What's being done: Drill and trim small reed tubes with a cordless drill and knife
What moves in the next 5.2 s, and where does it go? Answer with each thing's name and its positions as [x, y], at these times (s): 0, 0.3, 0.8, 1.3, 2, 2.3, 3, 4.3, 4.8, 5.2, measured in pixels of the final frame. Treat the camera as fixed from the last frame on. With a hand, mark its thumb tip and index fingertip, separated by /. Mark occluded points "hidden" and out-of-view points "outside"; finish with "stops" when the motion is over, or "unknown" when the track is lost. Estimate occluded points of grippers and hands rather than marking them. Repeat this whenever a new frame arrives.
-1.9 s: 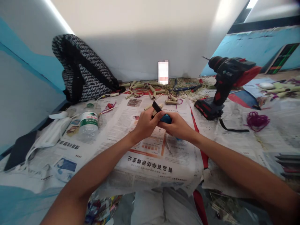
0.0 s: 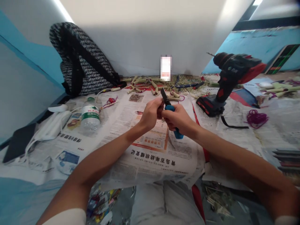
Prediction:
blue utility knife with black blade: [171, 111] [170, 111] [188, 104] [181, 105] [176, 106] [185, 103] [175, 107] [179, 104] [178, 109] [177, 109]
small pale reed tube: [162, 106] [161, 106] [156, 102] [161, 102] [165, 104] [169, 103] [165, 107] [170, 114] [161, 111] [157, 108]
left hand: [163, 96]/[160, 108] [162, 98]/[160, 107] [157, 97]/[155, 107] [162, 101]/[159, 112] [168, 105]/[167, 109] [171, 109]/[169, 102] [170, 108]/[165, 112] [170, 117]/[169, 116] [160, 110]/[161, 111] [156, 109]/[156, 108]
right hand: [160, 117]/[167, 117] [160, 118]/[168, 117] [177, 102]/[188, 102] [169, 109]/[179, 112] [170, 113]/[176, 116] [170, 101]/[177, 105] [168, 114]/[173, 116] [174, 109]/[176, 104] [171, 108]/[176, 112] [173, 112]/[174, 111]

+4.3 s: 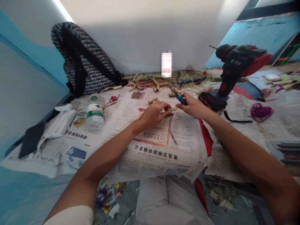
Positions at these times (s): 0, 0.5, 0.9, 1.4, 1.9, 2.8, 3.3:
blue utility knife with black blade: [180, 99] [179, 104] [179, 105] [178, 108] stops
small pale reed tube: [172, 109] [162, 106] [158, 104] [163, 107] [164, 104] stops
left hand: [171, 112]/[171, 111] [162, 106]/[163, 106] [158, 105]/[158, 104] [162, 105]/[162, 105] [166, 103]/[165, 104] stops
right hand: [175, 105]/[177, 99] [173, 103]/[178, 107] [174, 107]/[176, 107] [172, 108]/[174, 112] [176, 109]/[177, 114] [174, 108]/[176, 114] [175, 108]/[176, 116]

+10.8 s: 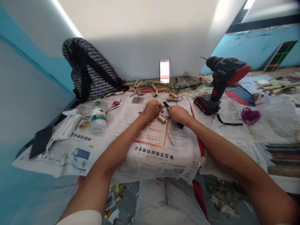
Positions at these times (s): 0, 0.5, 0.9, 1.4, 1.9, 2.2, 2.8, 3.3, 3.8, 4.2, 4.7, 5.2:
blue utility knife with black blade: [172, 112] [174, 100] [179, 93] [177, 99] [176, 100] [177, 99] [172, 106] [179, 102] [192, 96] [189, 97] [187, 96] [180, 100]
small pale reed tube: [162, 107] [162, 103] [150, 96] [162, 101] [165, 106] [162, 102] [161, 103] [163, 104] [176, 93] [173, 95] [173, 97] [167, 103]
left hand: [162, 107]/[162, 108] [161, 104]/[160, 99] [153, 97]/[152, 95] [161, 100]/[159, 98] [167, 106]/[166, 109] [163, 102]/[161, 110] [166, 102]/[163, 110] [168, 106]/[166, 107] [168, 110]/[166, 90] [159, 102]/[165, 102] [142, 87]/[157, 84] [166, 104]/[164, 97]
right hand: [168, 108]/[171, 112] [170, 100]/[174, 102] [173, 95]/[177, 99] [167, 103]/[172, 103] [165, 103]/[168, 104] [168, 101]/[172, 102] [168, 109]/[173, 110] [168, 101]/[171, 103] [180, 91]/[180, 94] [176, 93]/[178, 96] [177, 93]/[179, 96] [170, 99]/[173, 101]

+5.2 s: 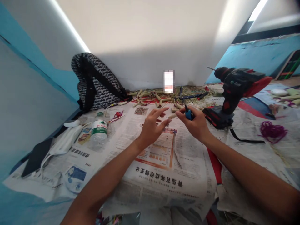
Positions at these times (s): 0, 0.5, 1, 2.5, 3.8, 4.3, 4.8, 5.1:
blue utility knife with black blade: [188, 114] [187, 113] [178, 120] [180, 118] [179, 121] stops
small pale reed tube: [172, 116] [169, 115] [165, 118] [167, 115] [166, 115] [167, 118] stops
left hand: [172, 119]/[169, 110] [173, 117]/[172, 119] [172, 116]/[170, 122] [170, 116]/[169, 121] [169, 117]/[165, 125] [172, 117]/[167, 129] stops
right hand: [176, 112]/[179, 114] [177, 112]/[180, 114] [174, 122]/[177, 124] [169, 120]/[179, 125] [170, 124]/[176, 128] [171, 127]/[176, 130] stops

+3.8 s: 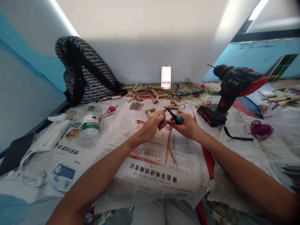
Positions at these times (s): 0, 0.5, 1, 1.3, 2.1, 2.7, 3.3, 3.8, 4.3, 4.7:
small pale reed tube: [163, 112] [164, 115] [165, 116] [165, 117] [166, 117] [164, 116] [165, 117] [165, 116] [166, 119] [166, 119]
left hand: [166, 114]/[162, 122] [170, 115]/[164, 126] [170, 115]/[164, 125] [168, 117]/[164, 125] [170, 118]/[165, 127] [169, 119]/[164, 126] [170, 116]/[164, 127] [169, 117]/[164, 126] [171, 119]/[164, 131] [172, 118]/[165, 126]
right hand: [167, 122]/[173, 126] [168, 124]/[172, 128] [167, 123]/[173, 127] [167, 125]/[174, 129] [168, 126]/[173, 130] [168, 125]/[174, 130] [168, 123]/[173, 129] [169, 122]/[172, 126] [173, 118]/[174, 120] [178, 112]/[177, 112]

